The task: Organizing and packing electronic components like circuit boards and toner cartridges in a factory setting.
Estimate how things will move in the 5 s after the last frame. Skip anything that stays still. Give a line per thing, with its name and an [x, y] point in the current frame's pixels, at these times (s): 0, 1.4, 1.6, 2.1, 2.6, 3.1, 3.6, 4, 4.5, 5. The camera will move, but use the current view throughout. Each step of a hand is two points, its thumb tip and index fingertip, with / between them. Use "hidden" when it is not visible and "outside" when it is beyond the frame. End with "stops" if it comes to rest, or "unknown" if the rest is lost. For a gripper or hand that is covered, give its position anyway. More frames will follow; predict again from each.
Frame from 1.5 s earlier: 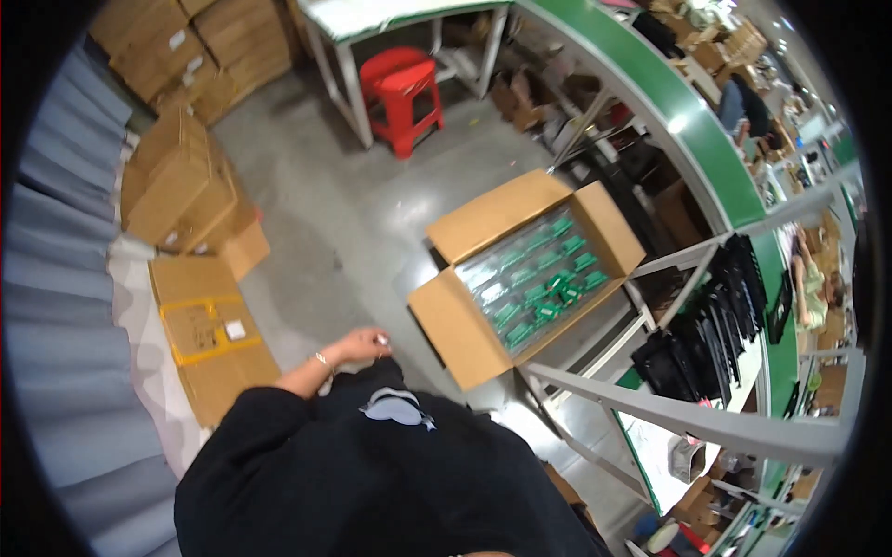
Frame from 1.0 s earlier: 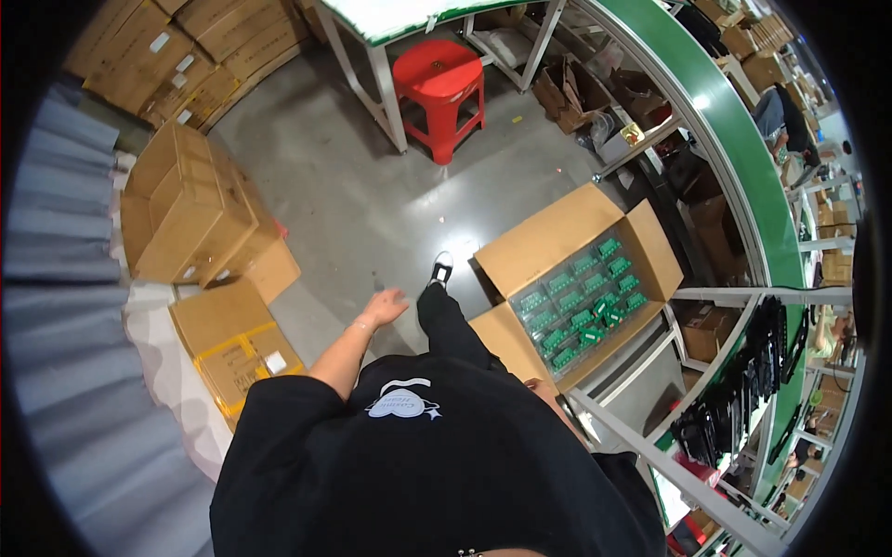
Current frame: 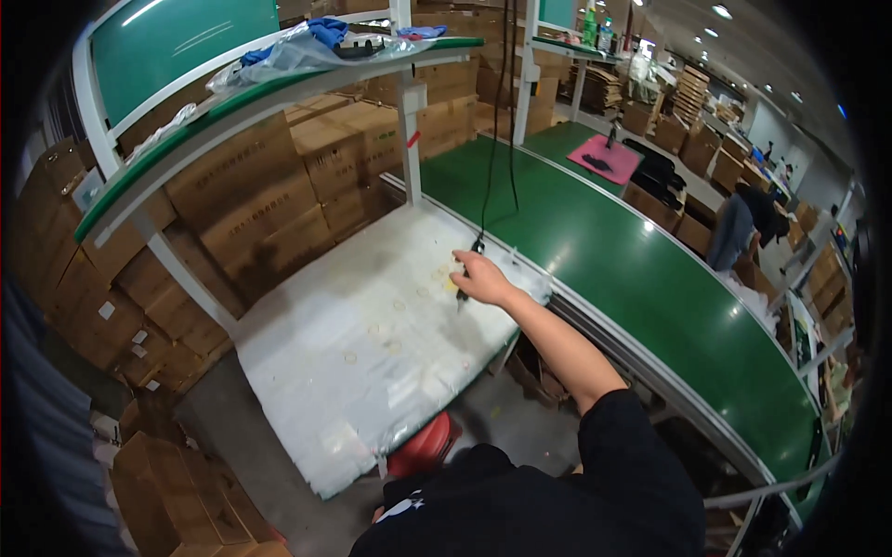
black corded electric screwdriver: [471, 265] [469, 275] [489, 249] [464, 2] [433, 31] [426, 31] hidden hidden hidden hidden
left hand: [338, 420]/[337, 419] [398, 486]/[402, 488] [351, 349]/[355, 350] [327, 306]/[331, 305] [314, 310]/[318, 308] [307, 300]/[313, 297] [400, 430]/[395, 428] [385, 351]/[351, 345] [429, 312]/[405, 299] [414, 305]/[413, 303]
right hand: [451, 274]/[456, 252] [486, 266]/[471, 262] [511, 254]/[504, 235] [478, 23]/[494, 20] [452, 28]/[453, 19] [451, 27]/[449, 27] [479, 205]/[467, 195] [450, 291]/[444, 274] [477, 279]/[475, 266] [473, 272]/[468, 270]

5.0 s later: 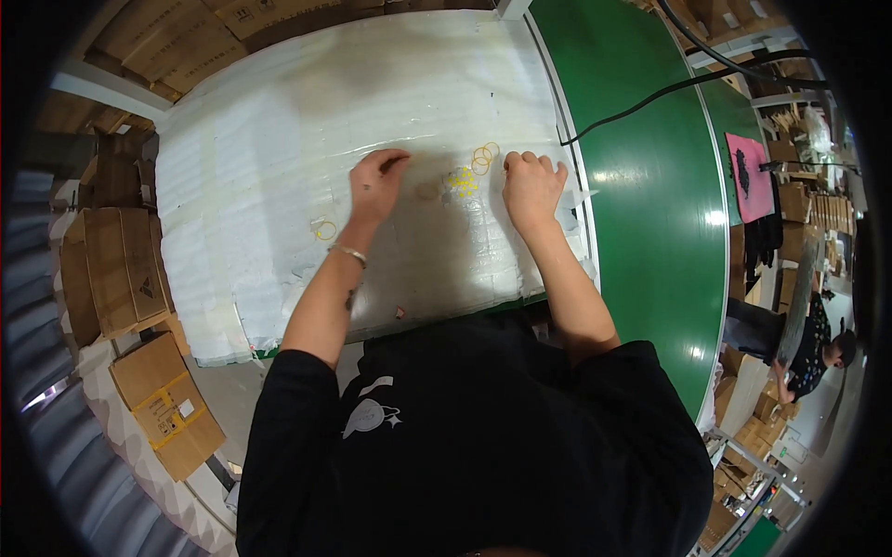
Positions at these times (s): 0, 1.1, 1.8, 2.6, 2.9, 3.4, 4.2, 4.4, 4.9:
bunch of yellow rubber bands: [404, 163] [400, 181] [322, 205] [302, 202] [282, 231] [270, 270] [309, 244] [289, 249] [261, 240]
left hand: [403, 162]/[404, 156] [393, 190]/[397, 175] [328, 225]/[316, 204] [300, 203]/[304, 198] [274, 226]/[280, 218] [264, 251]/[274, 252] [296, 218]/[303, 229] [291, 212]/[301, 227] [254, 202]/[260, 203]
right hand: [517, 169]/[515, 161] [422, 188]/[423, 185] [465, 152]/[478, 136] [424, 255]/[424, 252] [406, 301]/[402, 296] [347, 213]/[352, 210] [313, 255]/[315, 209] [291, 273]/[281, 238] [259, 243]/[241, 216]

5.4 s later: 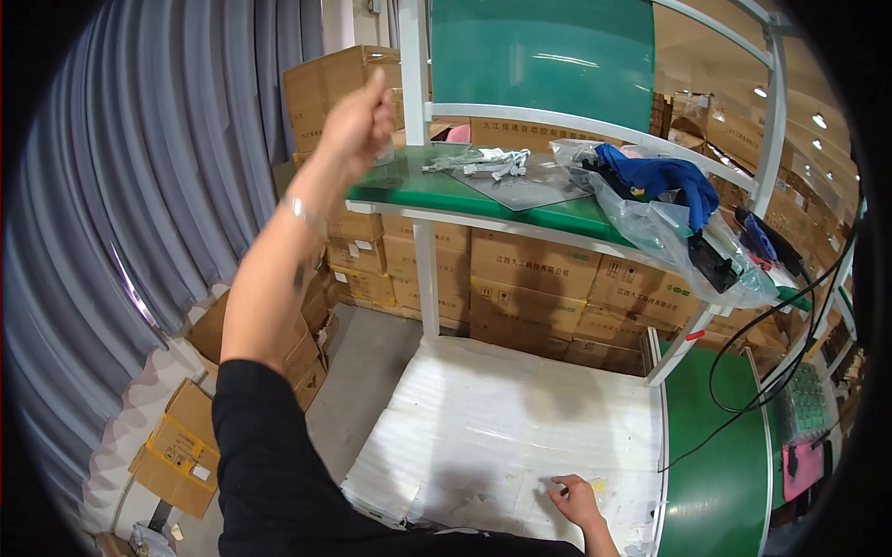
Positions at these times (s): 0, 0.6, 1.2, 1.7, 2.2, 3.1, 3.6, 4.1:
small clear plastic container: [382, 156] [382, 156] [382, 156] [452, 147] hidden hidden hidden hidden
left hand: [384, 79]/[389, 108] [389, 96]/[384, 115] [381, 90]/[388, 108] [448, 76]/[451, 94] [442, 354]/[443, 340] outside outside outside
right hand: [551, 493]/[556, 481] [552, 504]/[555, 496] [547, 506]/[552, 497] [543, 509]/[548, 501] [545, 539]/[550, 529] outside outside/[368, 554] outside

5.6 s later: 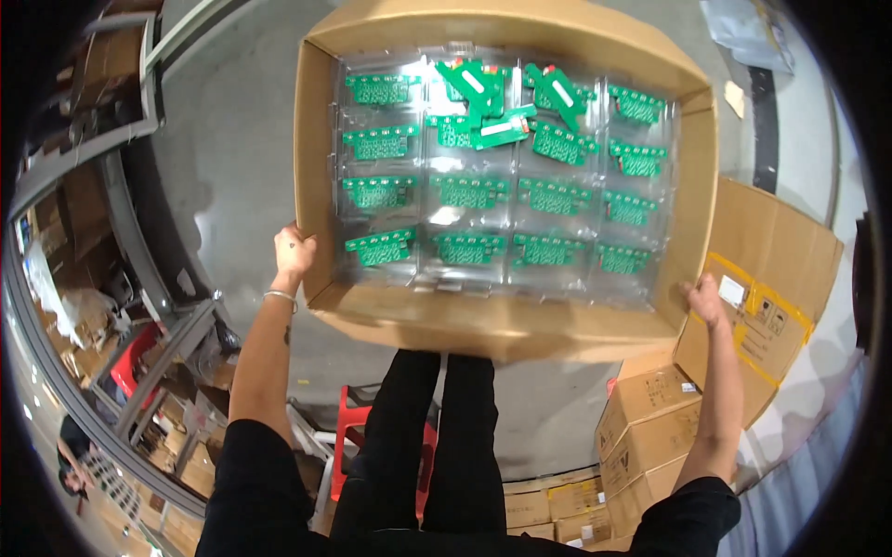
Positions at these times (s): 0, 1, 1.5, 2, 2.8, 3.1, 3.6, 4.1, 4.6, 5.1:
right hand: [678, 282]/[680, 283] [784, 448]/[781, 438] unknown

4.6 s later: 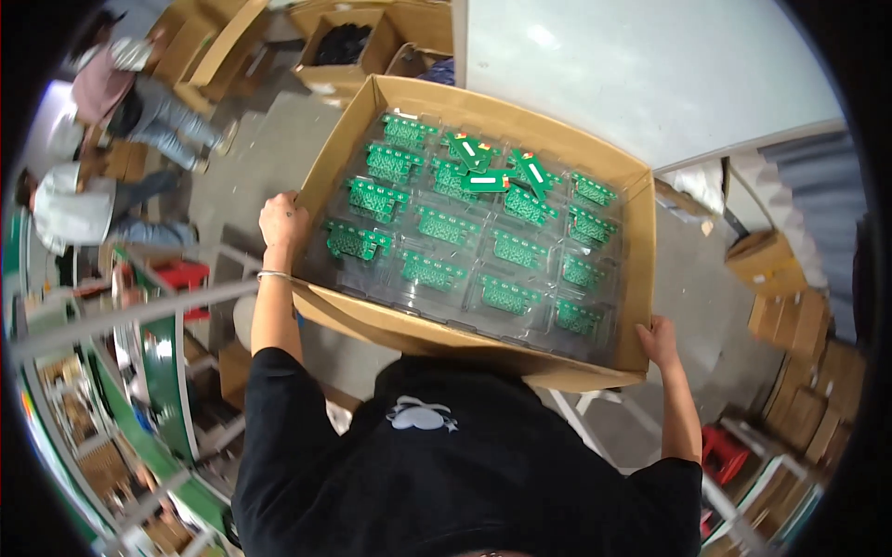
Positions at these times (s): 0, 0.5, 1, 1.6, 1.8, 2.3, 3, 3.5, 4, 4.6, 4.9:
green circuit board: [466, 150] [466, 150] [466, 150] [466, 150] [466, 150] [466, 150] [510, 166] [499, 154] [449, 200] [229, 158] [321, 156]
green circuit board: [482, 157] [482, 157] [482, 157] [482, 157] [482, 157] [482, 157] [482, 157] [490, 136] [441, 179] hidden hidden
left hand: [297, 206]/[297, 196] [312, 225]/[305, 212] [382, 310]/[386, 303] [379, 316]/[389, 308] [378, 320]/[388, 309] [373, 327]/[386, 309] [374, 328]/[385, 311] [377, 329]/[388, 310] [423, 240]/[432, 222] [215, 134]/[221, 136] [312, 120]/[329, 116]
right hand: [639, 324]/[640, 323] [608, 344]/[621, 340] [516, 363]/[517, 347] [490, 171]/[506, 154] [471, 168]/[503, 140] [470, 166]/[500, 138] [501, 187]/[524, 172] [474, 168]/[506, 159] [453, 218]/[456, 182] [479, 190]/[480, 167] [483, 175]/[476, 145]

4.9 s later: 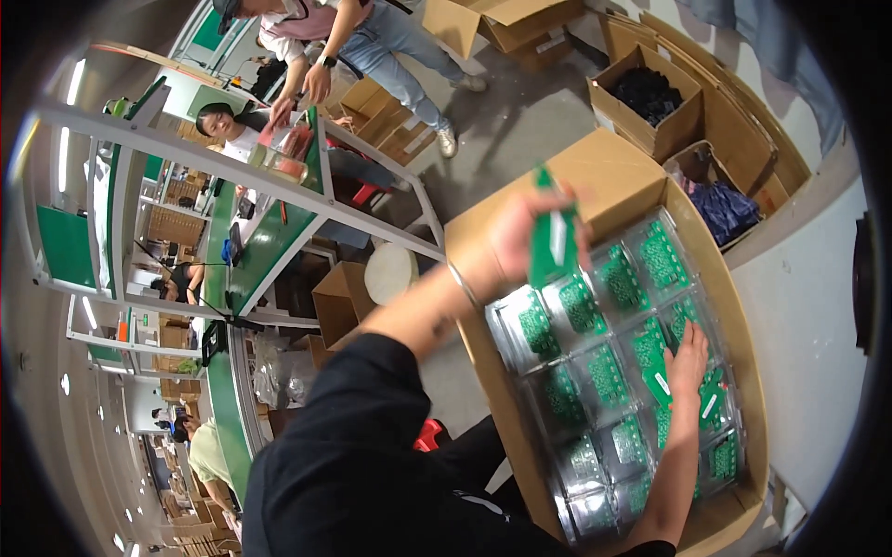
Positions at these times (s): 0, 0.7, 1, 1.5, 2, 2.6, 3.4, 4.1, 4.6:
green circuit board: [553, 237] [554, 347] [388, 211] [546, 345] [559, 361] [592, 368] hidden hidden hidden
green circuit board: [656, 379] [656, 379] [656, 379] [656, 379] [656, 379] [656, 379] [658, 380] [606, 400] [571, 391]
green circuit board: hidden [685, 331] [693, 338] [687, 368] [676, 362] [595, 382] [589, 384] [591, 383] [587, 360]
green circuit board: hidden hidden hidden [666, 348] [666, 348] [666, 348] [666, 348] [666, 348] [689, 365]
left hand: [571, 191]/[591, 196] [571, 321]/[591, 315] [387, 183]/[395, 179] [553, 316]/[572, 324] [569, 333]/[588, 340] [597, 342]/[621, 355] [603, 364]/[613, 376] [592, 404]/[604, 404] [590, 378]/[606, 374]
right hand: [671, 352]/[690, 321] [686, 350]/[698, 327] [698, 357]/[705, 347] [687, 382]/[696, 368] [681, 377]/[689, 364] [608, 387]/[623, 377] [662, 396]/[681, 374] [624, 386]/[637, 370] [682, 381]/[694, 384]

